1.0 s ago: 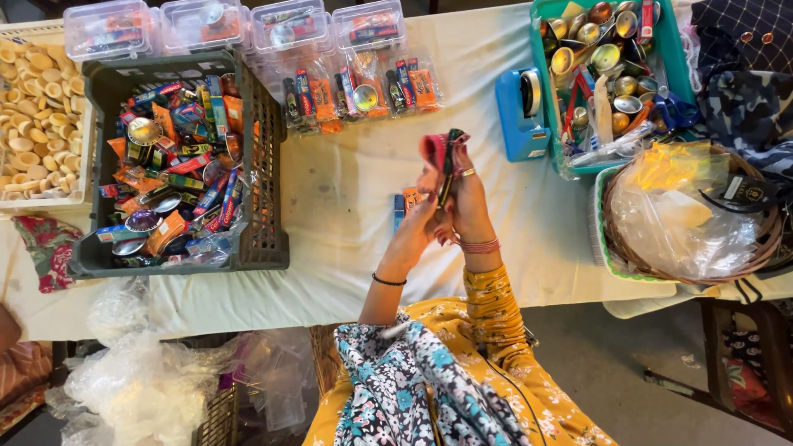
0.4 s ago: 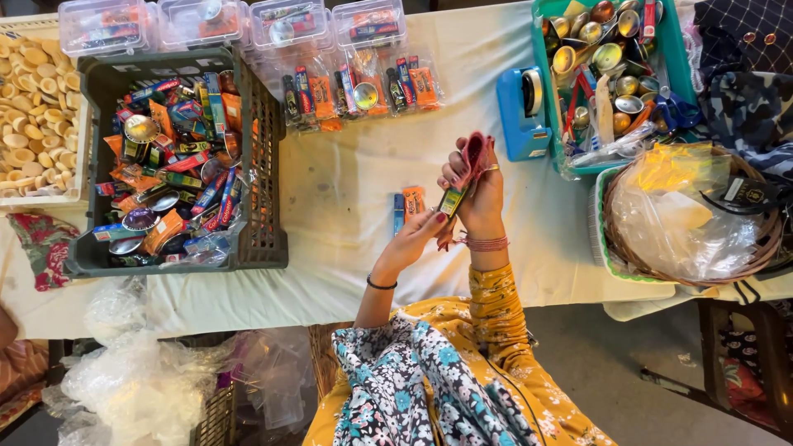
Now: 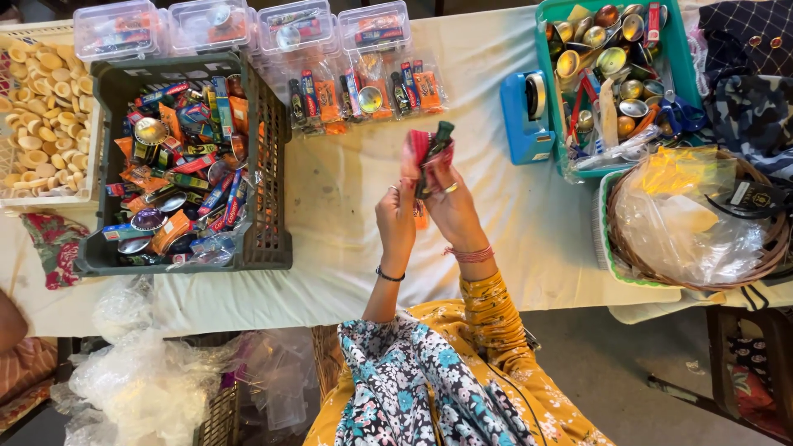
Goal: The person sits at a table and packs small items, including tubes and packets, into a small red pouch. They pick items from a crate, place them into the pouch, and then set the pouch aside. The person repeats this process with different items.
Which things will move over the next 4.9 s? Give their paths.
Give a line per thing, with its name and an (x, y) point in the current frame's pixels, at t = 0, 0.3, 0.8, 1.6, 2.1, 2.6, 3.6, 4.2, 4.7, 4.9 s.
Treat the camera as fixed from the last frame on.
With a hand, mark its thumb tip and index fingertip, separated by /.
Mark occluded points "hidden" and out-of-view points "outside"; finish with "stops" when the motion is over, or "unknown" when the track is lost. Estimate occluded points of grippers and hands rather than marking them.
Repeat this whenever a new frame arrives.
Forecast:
red patterned cloth pouch: (424, 151) (411, 162) (435, 156) (495, 136) (471, 144) (420, 171) (457, 160) (447, 159) (454, 160) (464, 158)
black tube with yellow label: (436, 149) (410, 148) (413, 170) (353, 205) (346, 211) stops
slim blue and red box: (400, 215) (400, 215) (400, 215) (400, 215) (398, 211) (425, 161) (454, 195) stops
left hand: (408, 181)/(416, 202) (387, 172)/(382, 165) (390, 176)/(386, 164) (355, 217)/(349, 222) (407, 226)/(392, 229) (430, 204)/(419, 198) (440, 211)/(453, 213) (439, 211)/(445, 212) (443, 206)/(440, 212) (438, 205)/(441, 224)
right hand: (445, 163)/(432, 160) (416, 177)/(410, 159) (446, 158)/(438, 161) (512, 139)/(511, 128) (481, 143)/(486, 129) (425, 161)/(429, 149) (468, 143)/(440, 139) (459, 143)/(433, 144) (468, 143)/(448, 146) (477, 142)/(452, 152)

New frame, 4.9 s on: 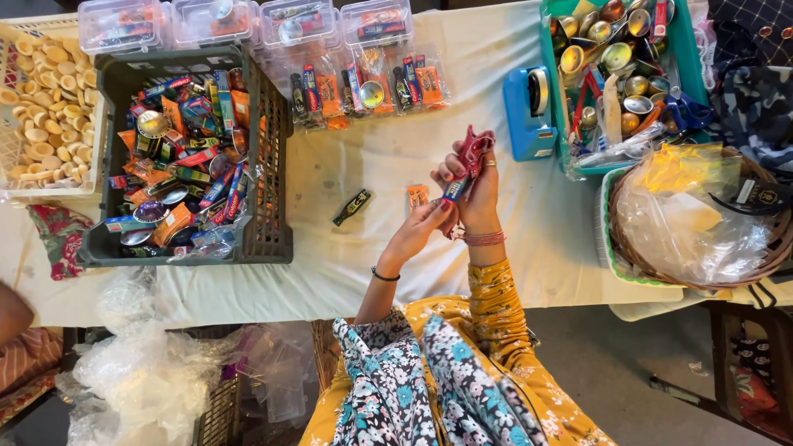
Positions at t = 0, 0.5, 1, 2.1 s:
red patterned cloth pouch: (473, 156) (428, 164) (460, 163) (504, 143)
slim blue and red box: (455, 191) (422, 126) (434, 179) (407, 197)
left hand: (446, 203)/(449, 222) (415, 177)/(403, 186) (429, 193)/(416, 177) (410, 220)/(403, 221)
right hand: (487, 140)/(461, 150) (436, 156)/(416, 153) (467, 149)/(460, 156) (510, 142)/(494, 135)

